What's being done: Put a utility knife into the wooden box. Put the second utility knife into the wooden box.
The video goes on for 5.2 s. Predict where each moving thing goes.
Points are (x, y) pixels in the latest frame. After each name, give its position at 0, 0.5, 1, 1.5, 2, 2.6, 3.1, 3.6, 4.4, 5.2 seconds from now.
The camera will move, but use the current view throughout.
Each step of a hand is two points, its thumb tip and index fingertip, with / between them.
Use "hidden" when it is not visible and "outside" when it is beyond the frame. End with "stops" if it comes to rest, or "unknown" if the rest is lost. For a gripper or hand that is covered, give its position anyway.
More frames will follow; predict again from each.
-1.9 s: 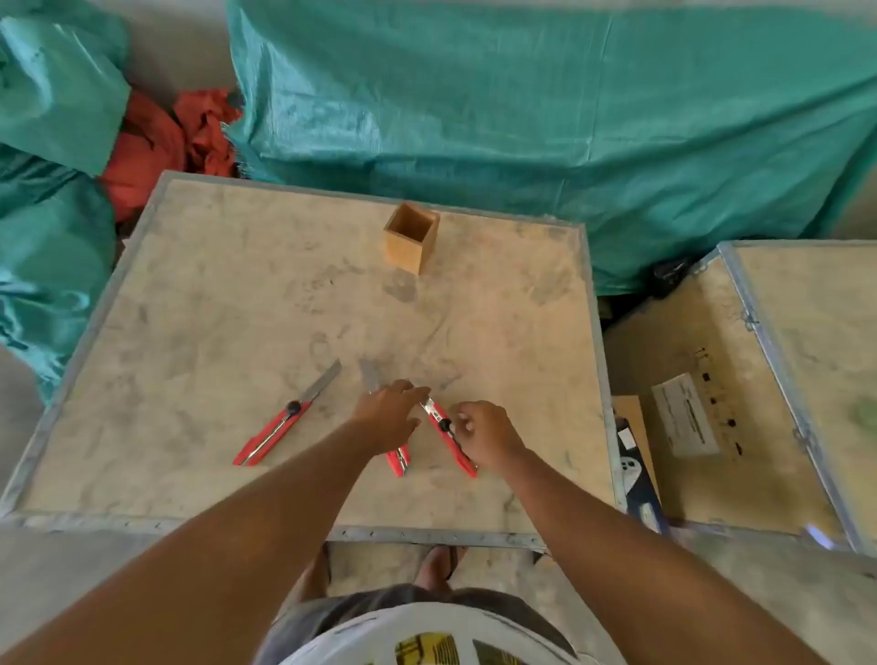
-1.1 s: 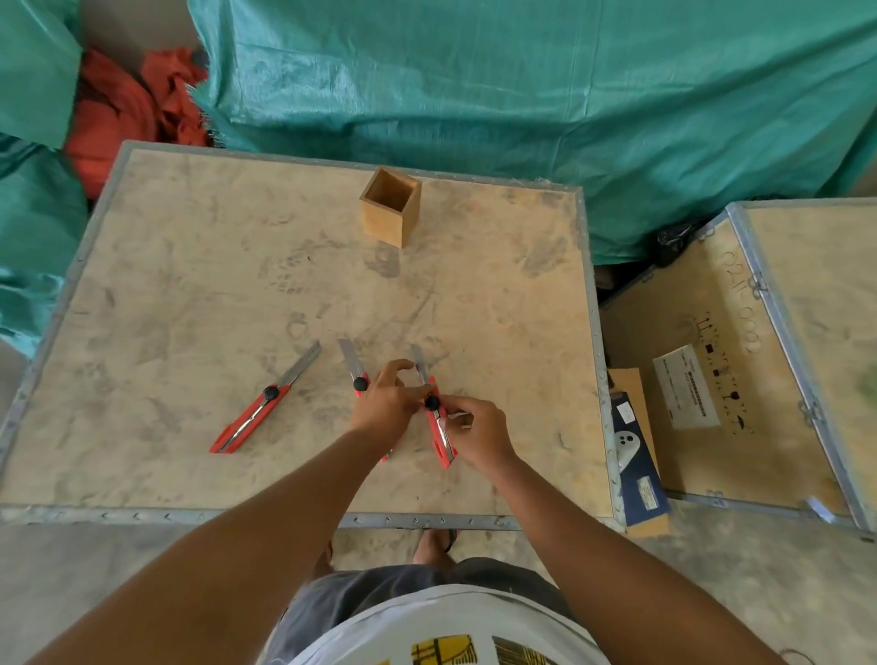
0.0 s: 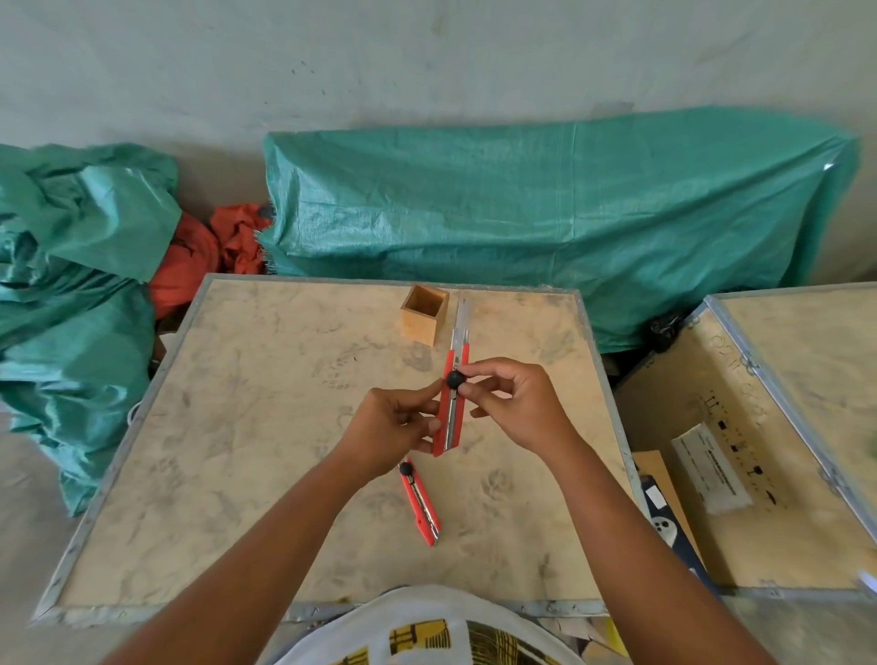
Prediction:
red utility knife: (454, 388) (454, 378) (462, 367) (461, 369) (462, 361) (457, 257) (435, 281) (438, 293) stops
left hand: (431, 425)/(448, 387) (431, 408)/(446, 374) (440, 399)/(456, 362) (438, 402)/(452, 364) (438, 390)/(453, 354) (423, 283)/(419, 260) (416, 319)/(418, 282) (428, 321)/(417, 279) (396, 451)/(388, 425) (401, 506)/(411, 483)
right hand: (463, 390)/(457, 370) (457, 415)/(451, 395) (458, 410)/(460, 385) (457, 412)/(456, 373) (471, 360)/(464, 339) (466, 261)/(458, 240) (443, 284)/(434, 273) (450, 294)/(441, 282) (438, 455)/(426, 442) (422, 482)/(408, 466)

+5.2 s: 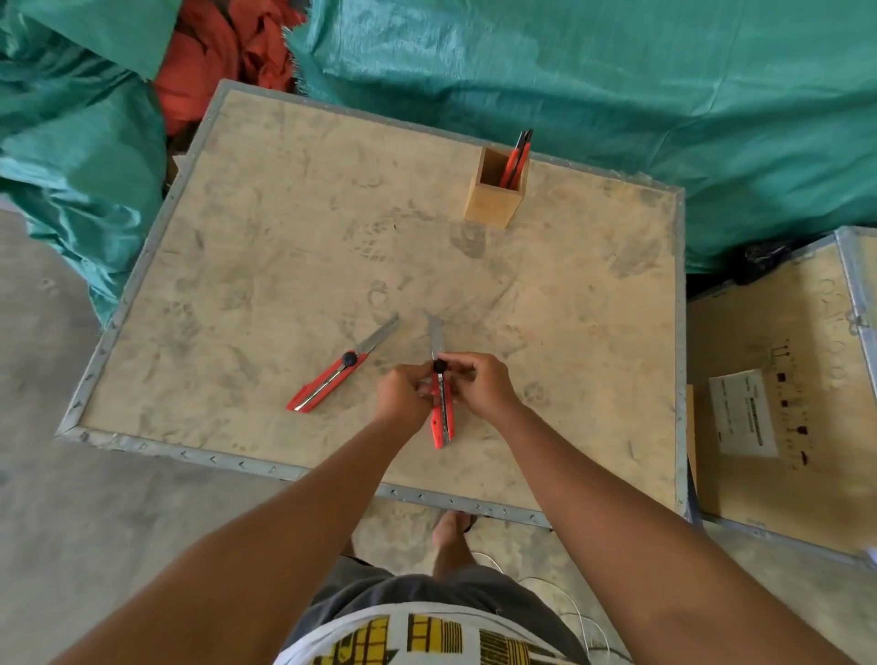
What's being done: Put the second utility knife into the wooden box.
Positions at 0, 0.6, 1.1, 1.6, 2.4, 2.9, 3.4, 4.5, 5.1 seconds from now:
red utility knife: (440, 385) (478, 314) (493, 271) (489, 243) (508, 235) (508, 229) (508, 224) (516, 135) (504, 159)
left hand: (429, 400)/(442, 379) (461, 337)/(485, 304) (484, 283)/(493, 237) (479, 257)/(491, 205) (495, 251)/(511, 215) (496, 245)/(509, 209) (494, 241)/(506, 206) (497, 185)/(484, 121) (489, 192)/(484, 141)
right hand: (454, 379)/(441, 360) (495, 301)/(492, 276) (513, 268)/(503, 242) (503, 283)/(491, 249) (502, 277)/(502, 258) (503, 269)/(512, 253) (503, 265)/(514, 245) (523, 143)/(517, 124) (522, 160)/(517, 141)

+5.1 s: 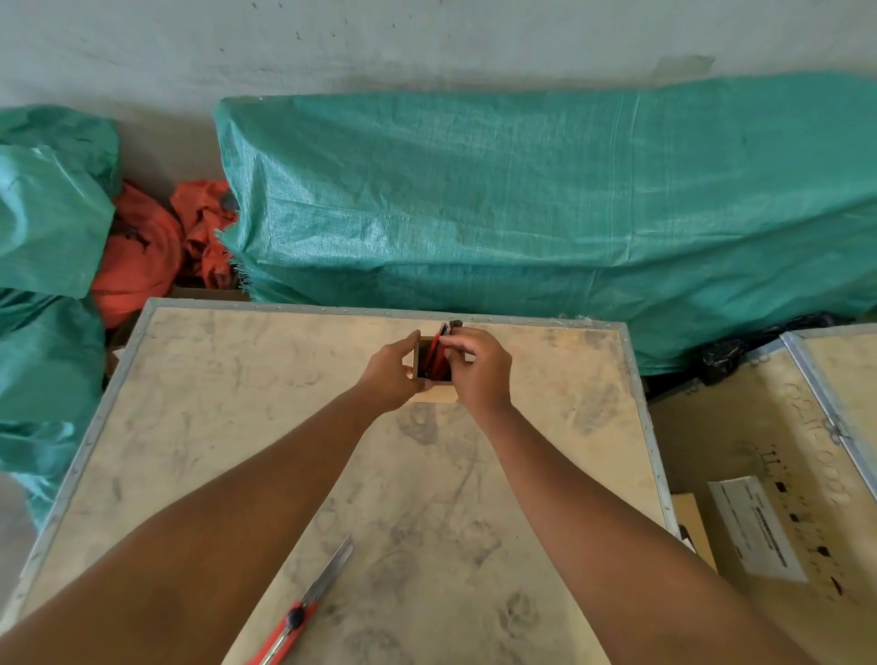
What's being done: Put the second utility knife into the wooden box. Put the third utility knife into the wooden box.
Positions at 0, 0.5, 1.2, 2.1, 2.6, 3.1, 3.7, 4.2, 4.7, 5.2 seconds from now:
red utility knife: (290, 625) (290, 625) (267, 657) (264, 656) (305, 617) (344, 572) (331, 551) (326, 553) (331, 556) (400, 438)
left hand: (427, 389)/(415, 334) (399, 399)/(381, 346) outside/(256, 628) outside/(264, 642) (286, 652)/(306, 601) (331, 597)/(343, 549) (321, 568)/(335, 524) (319, 569)/(329, 523) (330, 567)/(337, 525) (377, 465)/(391, 427)
right hand: (455, 354)/(445, 339) (433, 398)/(426, 379) (290, 640)/(300, 610) (284, 626)/(290, 598) (327, 581)/(327, 548) (354, 592)/(345, 563) (332, 592)/(333, 561) (323, 600)/(338, 554) (334, 587)/(347, 556) (420, 436)/(409, 411)

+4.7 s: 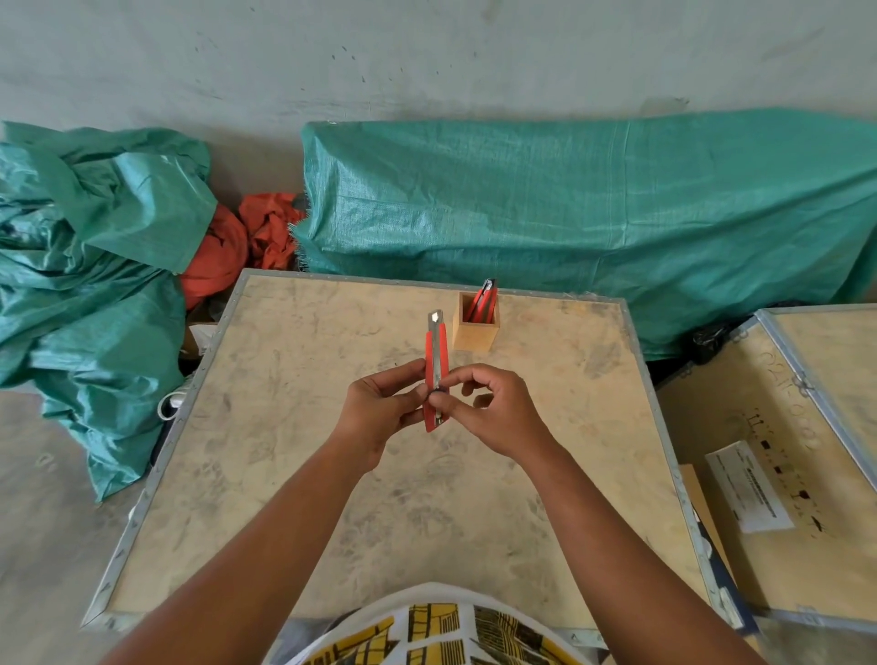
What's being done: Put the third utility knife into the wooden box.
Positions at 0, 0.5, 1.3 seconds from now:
red utility knife: (436, 370) (472, 316) (482, 292)
left hand: (428, 393)/(432, 365) (455, 337)/(462, 316) (468, 327)/(455, 286)
right hand: (435, 396)/(440, 384) (483, 321)/(475, 304) (489, 305)/(483, 294)

